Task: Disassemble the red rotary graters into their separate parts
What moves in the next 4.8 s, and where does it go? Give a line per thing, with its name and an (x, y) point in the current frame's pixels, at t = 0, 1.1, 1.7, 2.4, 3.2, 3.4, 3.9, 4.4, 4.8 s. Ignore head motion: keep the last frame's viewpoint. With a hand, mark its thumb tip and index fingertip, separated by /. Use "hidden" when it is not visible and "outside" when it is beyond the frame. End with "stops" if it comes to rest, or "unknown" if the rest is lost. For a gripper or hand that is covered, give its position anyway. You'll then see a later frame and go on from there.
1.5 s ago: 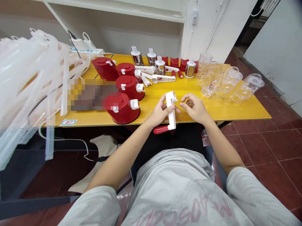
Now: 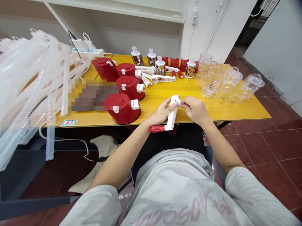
white crank handle with red grip: (172, 116) (171, 114) (171, 114) (174, 114) (176, 112) (176, 111) (175, 111) (174, 110) (176, 112)
left hand: (178, 104)/(179, 100) (177, 103)/(178, 102) (176, 102)/(177, 100) (179, 102)/(176, 99) (180, 105)/(173, 94) (179, 105)/(173, 95) (176, 103)/(172, 94) (176, 105)/(172, 88) (181, 110)/(176, 92)
right hand: (179, 104)/(181, 107) (175, 101)/(182, 104) (177, 104)/(180, 106) (179, 101)/(181, 104) (176, 103)/(175, 96) (177, 103)/(174, 98) (177, 101)/(177, 94) (173, 110)/(176, 107) (175, 115)/(179, 109)

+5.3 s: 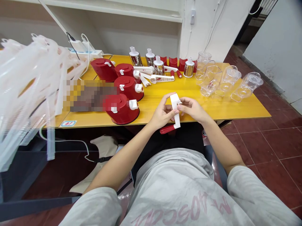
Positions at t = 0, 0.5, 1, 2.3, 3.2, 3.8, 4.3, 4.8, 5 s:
left hand: (180, 111)/(175, 93) (182, 111)/(177, 97) (179, 107)/(174, 96) (176, 103)/(171, 95) (178, 105)/(173, 95) (175, 101)/(171, 93) (175, 101)/(172, 93) (178, 104)/(171, 92) (178, 104)/(171, 93)
right hand: (176, 106)/(176, 103) (174, 109)/(179, 106) (173, 105)/(175, 103) (175, 104)/(178, 111) (172, 108)/(177, 109) (172, 107)/(173, 106) (175, 107)/(178, 112) stops

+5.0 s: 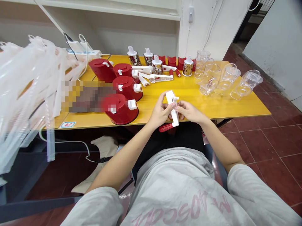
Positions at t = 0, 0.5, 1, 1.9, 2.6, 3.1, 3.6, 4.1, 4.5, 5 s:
white crank handle with red grip: (173, 110) (171, 109) (170, 106) (164, 105) (164, 107) (167, 110) (167, 111) (169, 111) (169, 111) (168, 107)
white plastic crank cover: (176, 105) (177, 108) (183, 104) (185, 101) (184, 103) stops
left hand: (177, 103)/(170, 92) (172, 99)/(170, 94) (169, 97)/(168, 94) (163, 98)/(167, 91) (165, 100)/(169, 95) (170, 105)/(171, 96) (169, 102)/(172, 96) (172, 106)/(173, 95) (166, 101)/(174, 94) (158, 99)/(166, 90)
right hand: (170, 108)/(177, 110) (172, 105)/(174, 106) (178, 98)/(177, 99) (187, 104)/(183, 99) (185, 107)/(182, 100) (185, 106)/(182, 100) (185, 107)/(182, 100) (185, 106)/(182, 100) (185, 107)/(182, 101) (175, 102)/(172, 106)

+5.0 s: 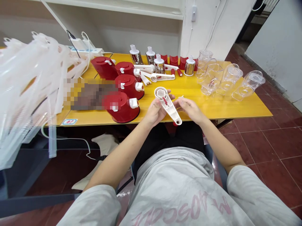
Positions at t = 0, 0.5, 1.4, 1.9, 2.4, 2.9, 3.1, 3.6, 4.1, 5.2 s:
white crank handle with red grip: (169, 106) (166, 110) (169, 112) (165, 108) (167, 112) stops
left hand: (160, 98)/(168, 89) (158, 97)/(173, 90) (160, 99)/(173, 94) (157, 95)/(171, 92) (158, 95)/(172, 93) (162, 97)/(174, 93) (167, 101)/(174, 92) (171, 105)/(172, 92) (171, 107)/(171, 90) (164, 102)/(170, 89)
right hand: (176, 101)/(173, 106) (165, 112)/(165, 108) (165, 113)/(167, 110) (162, 116)/(164, 106) (163, 119)/(165, 109) (162, 116)/(167, 108) (160, 116)/(167, 107) (159, 118)/(166, 109) stops

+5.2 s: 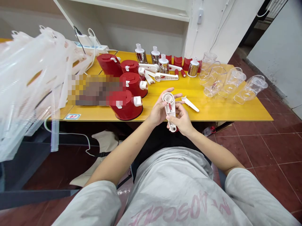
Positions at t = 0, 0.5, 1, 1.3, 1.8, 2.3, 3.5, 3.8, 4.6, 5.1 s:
white crank handle with red grip: (170, 112) (169, 113) (170, 111) (164, 109) (173, 93) (165, 94) (168, 81) (169, 80) (169, 78) (156, 77)
left hand: (168, 102)/(174, 89) (175, 110)/(176, 95) (172, 103)/(176, 93) (165, 99)/(170, 88) (176, 101)/(179, 94) (176, 100)/(170, 94) (180, 104)/(177, 100) (181, 105)/(178, 101) stops
right hand: (163, 118)/(171, 109) (161, 118)/(170, 110) (161, 118)/(169, 108) (161, 127)/(162, 116) (177, 113)/(173, 103) (182, 102)/(186, 95) unknown

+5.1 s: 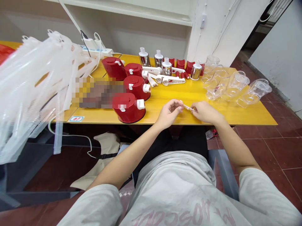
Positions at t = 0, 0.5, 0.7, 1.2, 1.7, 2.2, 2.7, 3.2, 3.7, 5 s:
white plastic crank cover: (190, 109) (153, 74) (151, 75) (150, 77) (149, 77) (154, 72) (146, 65) (150, 73) stops
white plastic crank cover: (152, 81) (152, 81) (152, 81) (152, 81) (150, 81) (155, 75) (148, 68) (150, 75) stops
left hand: (185, 107)/(182, 105) (185, 108)/(181, 108) (185, 109)/(181, 110) (186, 110)/(181, 112) (187, 111)/(184, 113) (186, 113)/(185, 114) (187, 115)/(187, 116) (186, 118)/(187, 119) (188, 119)/(189, 120) (188, 119)/(189, 121)
right hand: (190, 111)/(193, 113) (155, 67)/(154, 68) (153, 70)/(155, 69) (156, 82)/(152, 83) (157, 81)/(155, 84) (163, 72)/(159, 76) (155, 64)/(154, 68) (153, 68)/(151, 68) (163, 84)/(162, 83) (173, 81)/(173, 84)

